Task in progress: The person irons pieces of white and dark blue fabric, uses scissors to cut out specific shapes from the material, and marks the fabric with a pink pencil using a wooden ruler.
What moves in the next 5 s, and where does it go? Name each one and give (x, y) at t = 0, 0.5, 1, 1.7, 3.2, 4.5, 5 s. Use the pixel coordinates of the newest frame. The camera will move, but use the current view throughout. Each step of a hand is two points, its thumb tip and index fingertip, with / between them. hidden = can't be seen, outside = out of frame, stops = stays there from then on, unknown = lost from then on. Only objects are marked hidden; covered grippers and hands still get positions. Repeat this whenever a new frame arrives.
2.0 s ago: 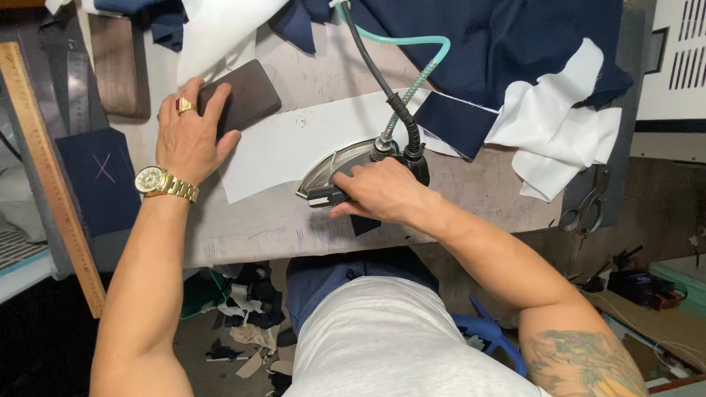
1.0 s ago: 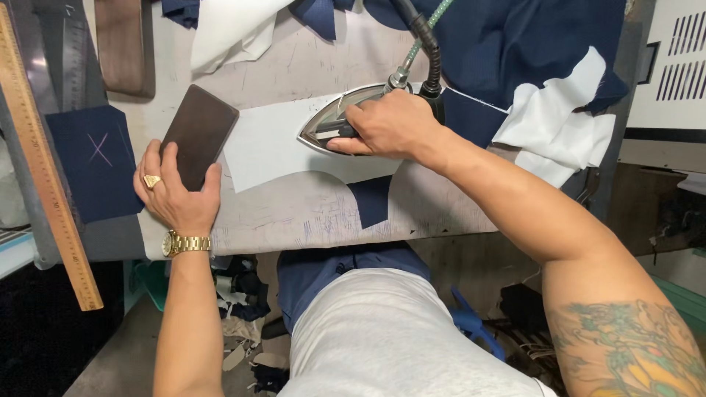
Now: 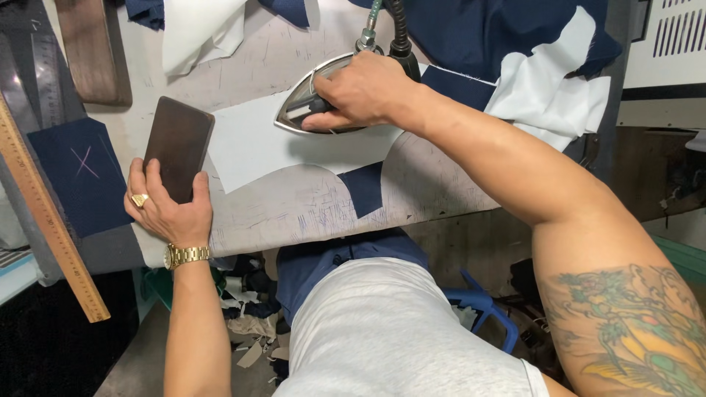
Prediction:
steam iron: (344, 95) (344, 100) (334, 111) stops
flat dark brown pressing block: (178, 147) (179, 147) (167, 178) stops
irregular white fabric scrap: (538, 83) (538, 83) (538, 83) (558, 128) (402, 209) (356, 200) (355, 204)
left hand: (201, 168)/(155, 163) (201, 171)/(162, 162) (291, 191)/(286, 179) (491, 172)/(494, 175) (419, 222)/(394, 188) (344, 220)/(346, 221) (331, 225)/(321, 222)
right hand: (306, 124)/(340, 91) (305, 122)/(328, 88) (453, 234)/(457, 232) (575, 134)/(573, 123) (428, 202)/(413, 173) (391, 220)/(395, 191) (381, 180)/(383, 164)

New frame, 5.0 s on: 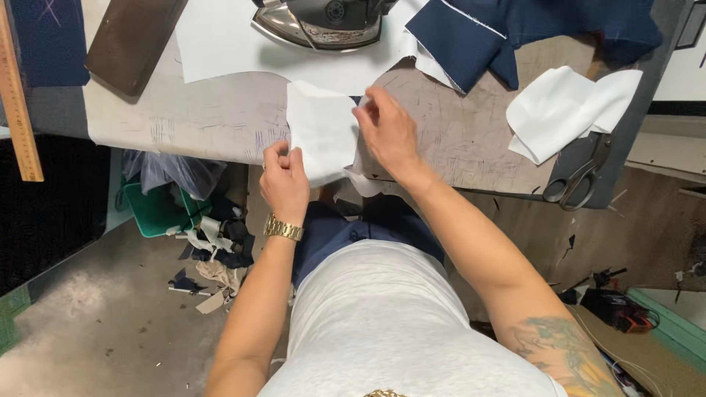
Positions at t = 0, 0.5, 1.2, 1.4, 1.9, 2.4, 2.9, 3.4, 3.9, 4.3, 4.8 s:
large tailor's scissors: (581, 176) (581, 176) (581, 176) (581, 176) (581, 176) (581, 176) (581, 176) (581, 176) (581, 176) (585, 171) (580, 148)
left hand: (294, 151)/(285, 146) (302, 162)/(290, 164) (292, 142)/(285, 146) (285, 136)/(281, 141) (271, 134)/(269, 139) (275, 136)/(271, 133) (298, 144)/(294, 124) (325, 146)/(316, 117) (330, 146)/(323, 115) (305, 167)/(307, 160) (310, 177)/(315, 180)
right hand: (355, 111)/(363, 95) (347, 100)/(345, 88) (368, 119)/(374, 94) (369, 109)/(371, 89) (364, 110)/(366, 93) (366, 112)/(368, 95) (347, 135)/(350, 123) (350, 133)/(357, 120) (398, 127)/(400, 116) (558, 193)/(573, 186) (545, 183)/(540, 209)

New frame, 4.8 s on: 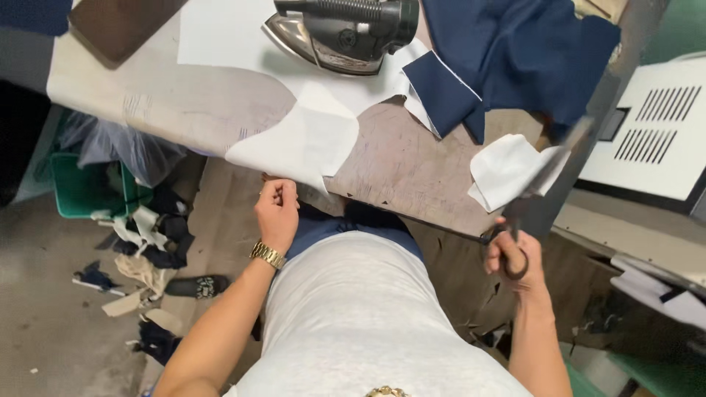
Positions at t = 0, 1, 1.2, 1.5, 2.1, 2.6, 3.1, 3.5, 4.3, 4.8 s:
large tailor's scissors: (529, 204) (399, 176) (392, 176) (382, 175) (372, 175) (385, 200) (341, 229) (308, 230) (304, 208) (320, 185)
left hand: (288, 184)/(292, 188) (318, 183)/(322, 191) (317, 182)/(321, 192) (318, 182)/(320, 192) (325, 186)/(314, 189) (311, 183)/(306, 186) (293, 178)/(290, 177) stops
right hand: (499, 229)/(492, 251) (435, 193)/(449, 192) (429, 198)/(439, 193) (422, 201)/(431, 191) (415, 204)/(421, 188) (424, 229)/(433, 229) (355, 276)/(359, 287) (290, 281)/(291, 271) (283, 252)/(289, 251) (310, 234)/(315, 235)

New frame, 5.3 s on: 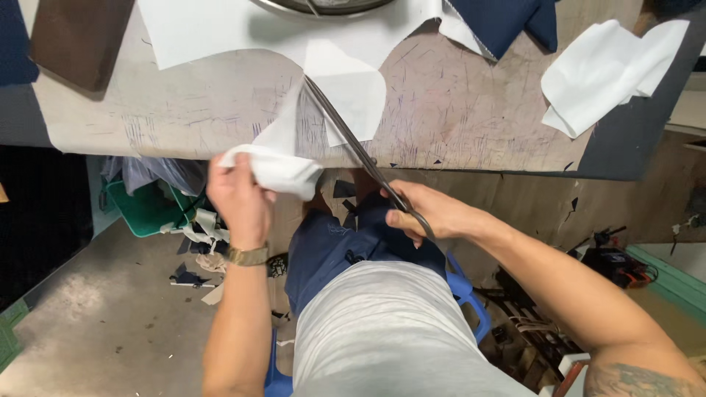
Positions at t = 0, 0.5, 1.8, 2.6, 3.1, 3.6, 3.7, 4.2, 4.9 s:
irregular white fabric scrap: (274, 163) (169, 43) stops
large tailor's scissors: (367, 162) (424, 194) (361, 189) (347, 163) (489, 214) (457, 110) (469, 101) (455, 74) (436, 68)
left hand: (239, 155)/(242, 153) (255, 80)/(250, 63) (332, 127)/(323, 83) (331, 124)/(322, 82) (330, 124)/(322, 81) (335, 129)/(318, 111) (350, 128)/(330, 109) (349, 120)/(337, 103) (351, 118)/(336, 102)
right hand: (381, 214)/(384, 207) (427, 250)/(424, 240) (333, 238)/(347, 227) (306, 197)/(322, 202) (442, 225)/(431, 227) (486, 150)/(481, 136) (509, 140)/(505, 131) (510, 106)/(507, 89) (498, 100)/(485, 79)

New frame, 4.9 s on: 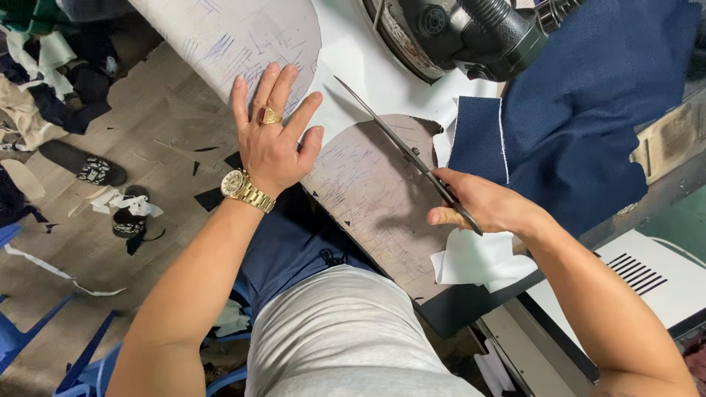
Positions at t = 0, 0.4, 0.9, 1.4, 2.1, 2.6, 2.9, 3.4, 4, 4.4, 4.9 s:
steam iron: (452, 35) (452, 35) (452, 35) (452, 35) (452, 35) (452, 35) (452, 35) (452, 35) (452, 35) (452, 35) (430, 28)
large tailor's scissors: (410, 154) (411, 155) (398, 144) (398, 138) (427, 227) (463, 214) (477, 215) (474, 223) stops
left hand: (318, 122)/(320, 97) (319, 122)/(320, 97) (319, 121)/(320, 97) (319, 120)/(319, 95) (101, 95)/(72, 63) (240, 40)/(247, 7) outside (291, 76)/(305, 75) (294, 84)/(315, 74) (289, 78)/(311, 65) outside
right hand: (427, 218)/(428, 194) (426, 217)/(436, 199) (411, 210)/(417, 184) (409, 203)/(427, 190) (414, 270)/(432, 252) (409, 230)/(438, 234) (419, 224)/(436, 223) (384, 64)/(382, 67) (331, 148)/(330, 138) (460, 49)/(470, 36) outside/(458, 32)

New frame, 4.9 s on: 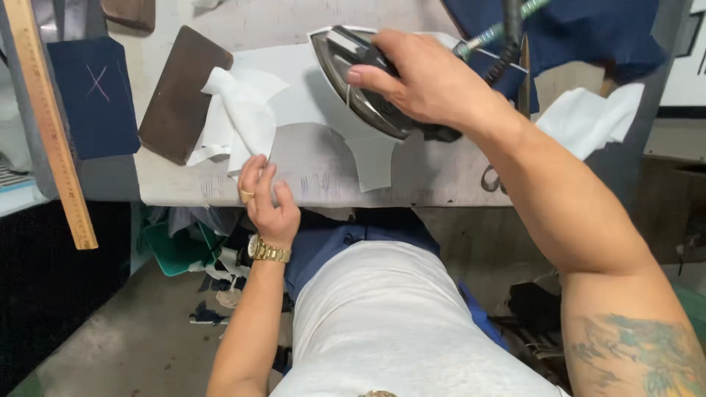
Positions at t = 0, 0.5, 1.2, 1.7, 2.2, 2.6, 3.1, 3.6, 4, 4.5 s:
steam iron: (381, 86) (393, 171) (446, 181) (371, 172) (365, 165) (365, 163) (363, 165) (363, 161) (397, 168) (374, 167)
thick wooden tailor's clapper: (129, 13) (129, 13) (129, 13) (129, 13) (129, 13) (129, 13) (129, 13) outside outside outside
left hand: (273, 181)/(273, 166) (206, 145)/(203, 128) (166, 101)/(150, 78) (153, 106)/(137, 85) outside (329, 373)/(349, 380) (291, 263)/(301, 263) outside outside (137, 17)/outside
right hand: (347, 73)/(394, 76) (380, 147)/(408, 166) (433, 159)/(451, 166) (353, 160)/(382, 171) (350, 147)/(380, 159) (348, 149)/(373, 157) (346, 148)/(371, 155) (346, 144)/(372, 155) (396, 142)/(409, 160) (358, 153)/(390, 164)

